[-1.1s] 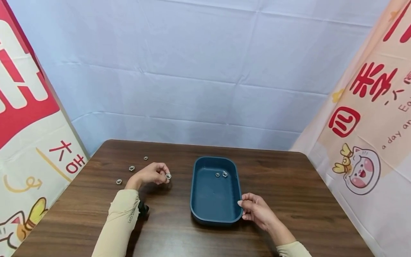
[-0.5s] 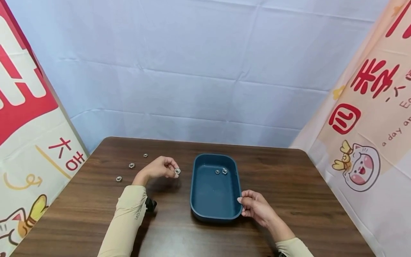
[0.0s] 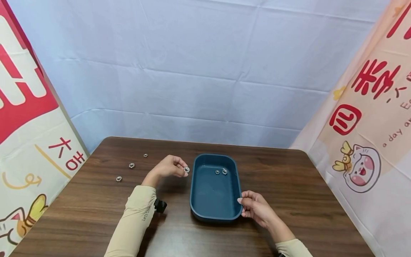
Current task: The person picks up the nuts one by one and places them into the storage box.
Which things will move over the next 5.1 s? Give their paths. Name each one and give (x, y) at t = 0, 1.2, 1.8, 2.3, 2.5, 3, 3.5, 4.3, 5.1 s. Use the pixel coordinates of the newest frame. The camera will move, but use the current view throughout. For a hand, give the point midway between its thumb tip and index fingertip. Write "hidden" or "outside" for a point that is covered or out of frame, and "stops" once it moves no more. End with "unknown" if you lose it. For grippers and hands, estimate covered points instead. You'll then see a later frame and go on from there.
silver metal hex nut: (186, 169) (204, 164) (211, 163) (218, 166) (221, 167) (223, 171) (223, 176) (222, 176) hidden
left hand: (191, 172) (208, 166) (215, 165) (223, 166) (225, 167) (227, 170) (228, 175) (224, 176) (228, 180)

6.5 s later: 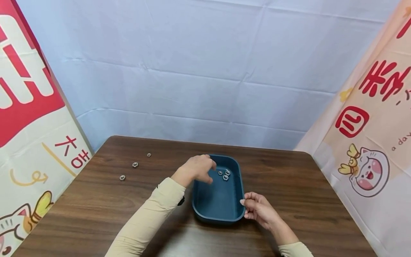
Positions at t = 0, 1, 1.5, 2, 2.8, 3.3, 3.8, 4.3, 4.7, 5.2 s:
left hand: (218, 176) (195, 171) (182, 171) (165, 175) (146, 175) (140, 172) (135, 172) (131, 175) (129, 178) (129, 180)

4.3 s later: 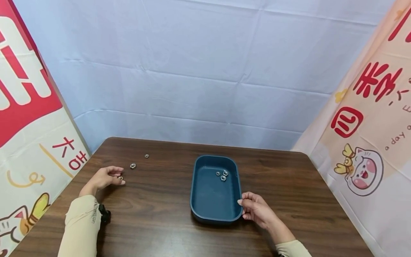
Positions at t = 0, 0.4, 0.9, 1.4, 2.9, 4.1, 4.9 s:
silver metal hex nut: (120, 178) (120, 179) (122, 178) (121, 180) (137, 180) (169, 175) (185, 171)
left hand: (130, 175) (128, 178) (128, 181) (127, 183) (143, 183) (175, 178) (192, 174)

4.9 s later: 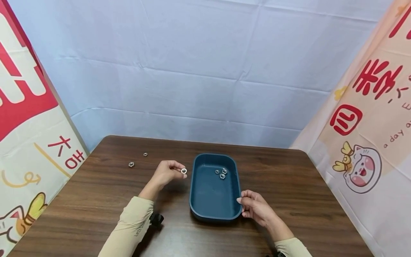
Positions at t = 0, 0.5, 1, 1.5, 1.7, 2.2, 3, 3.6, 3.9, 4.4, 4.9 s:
silver metal hex nut: (184, 171) (190, 172) (200, 168) (204, 162) (207, 161) (215, 163) (214, 166) (213, 171) stops
left hand: (191, 173) (196, 174) (205, 172) (209, 165) (211, 164) (218, 165) (217, 167) (217, 171) (216, 169) (225, 176) (222, 173)

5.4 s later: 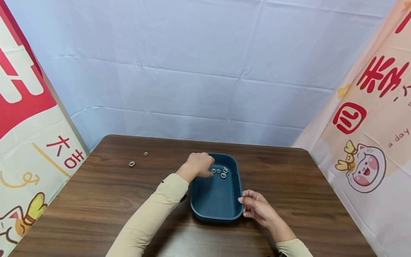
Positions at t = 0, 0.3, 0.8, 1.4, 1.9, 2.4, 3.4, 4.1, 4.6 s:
left hand: (217, 171) (215, 170) (204, 173) (190, 171) (176, 171) (164, 171) (145, 167) (142, 164) (139, 163)

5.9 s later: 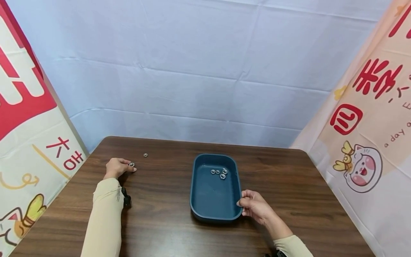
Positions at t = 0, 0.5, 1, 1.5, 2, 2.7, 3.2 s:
silver metal hex nut: (132, 164) (136, 165) (139, 165) (146, 168) (155, 168) (168, 166) (177, 166)
left hand: (138, 167) (142, 168) (146, 167) (152, 170) (160, 170) (174, 169) (182, 168)

